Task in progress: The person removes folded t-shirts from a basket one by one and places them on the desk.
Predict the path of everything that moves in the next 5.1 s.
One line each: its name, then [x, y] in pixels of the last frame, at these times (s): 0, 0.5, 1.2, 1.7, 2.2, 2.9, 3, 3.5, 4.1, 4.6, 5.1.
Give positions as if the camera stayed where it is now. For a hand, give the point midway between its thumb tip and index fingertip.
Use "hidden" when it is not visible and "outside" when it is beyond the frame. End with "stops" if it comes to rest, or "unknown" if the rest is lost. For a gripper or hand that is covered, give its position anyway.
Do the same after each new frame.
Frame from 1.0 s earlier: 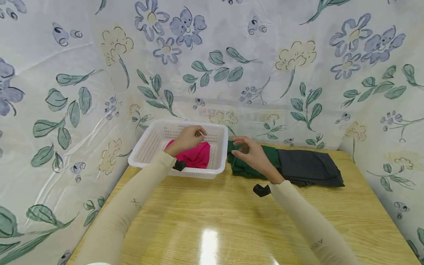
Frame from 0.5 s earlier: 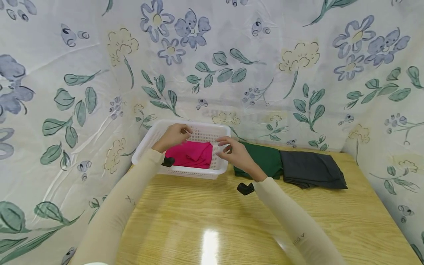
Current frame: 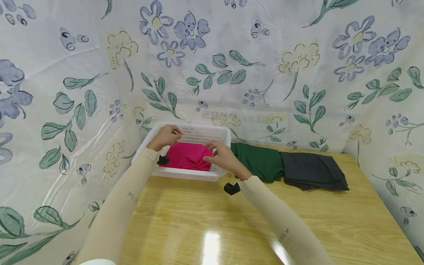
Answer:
folded pink t-shirt: [188, 157] [188, 157] [188, 157] [185, 157] [185, 157] [187, 152] [187, 152] [189, 145] [199, 143] [212, 145] [225, 149]
left hand: [172, 135] [165, 141] [168, 149] [168, 151] [169, 154] [170, 146] [171, 145] [169, 138] [178, 135] [190, 137] [202, 141]
right hand: [194, 152] [188, 154] [189, 156] [186, 156] [185, 155] [186, 150] [187, 149] [192, 143] [204, 140] [217, 141] [229, 145]

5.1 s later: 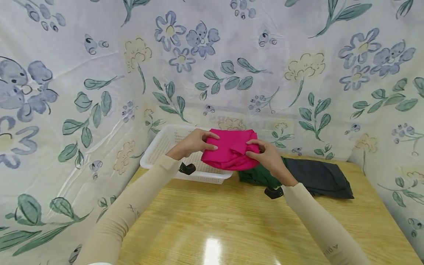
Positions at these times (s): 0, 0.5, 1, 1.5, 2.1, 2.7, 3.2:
folded pink t-shirt: [231, 149] [244, 155] [257, 162] [267, 170] [275, 179] [282, 189] [284, 196]
left hand: [208, 144] [220, 150] [232, 157] [243, 165] [250, 174] [257, 183] [259, 190]
right hand: [234, 148] [248, 154] [260, 161] [270, 170] [278, 179] [285, 189] [286, 195]

